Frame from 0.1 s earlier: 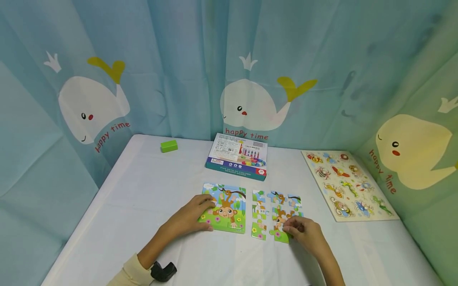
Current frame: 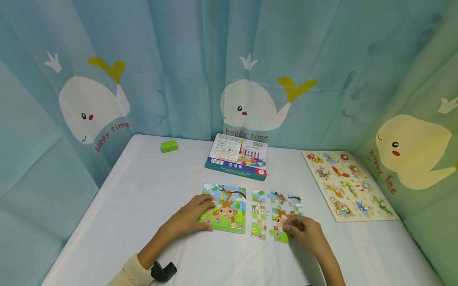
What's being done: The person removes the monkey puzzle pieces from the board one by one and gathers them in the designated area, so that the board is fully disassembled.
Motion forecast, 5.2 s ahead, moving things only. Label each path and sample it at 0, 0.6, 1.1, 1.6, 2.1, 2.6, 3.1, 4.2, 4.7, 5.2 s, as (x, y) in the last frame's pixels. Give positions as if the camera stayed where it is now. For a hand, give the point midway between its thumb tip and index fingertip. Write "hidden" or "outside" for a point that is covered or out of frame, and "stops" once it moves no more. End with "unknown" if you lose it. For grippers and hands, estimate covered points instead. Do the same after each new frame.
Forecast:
monkey puzzle corner piece: (235, 222) (235, 222) (235, 222) (236, 222) (235, 219) (236, 220) (245, 217) (299, 236) stops
right hand: (294, 227) (275, 219) (244, 216) (241, 218) (242, 218) (246, 212) (256, 207) (307, 226) stops

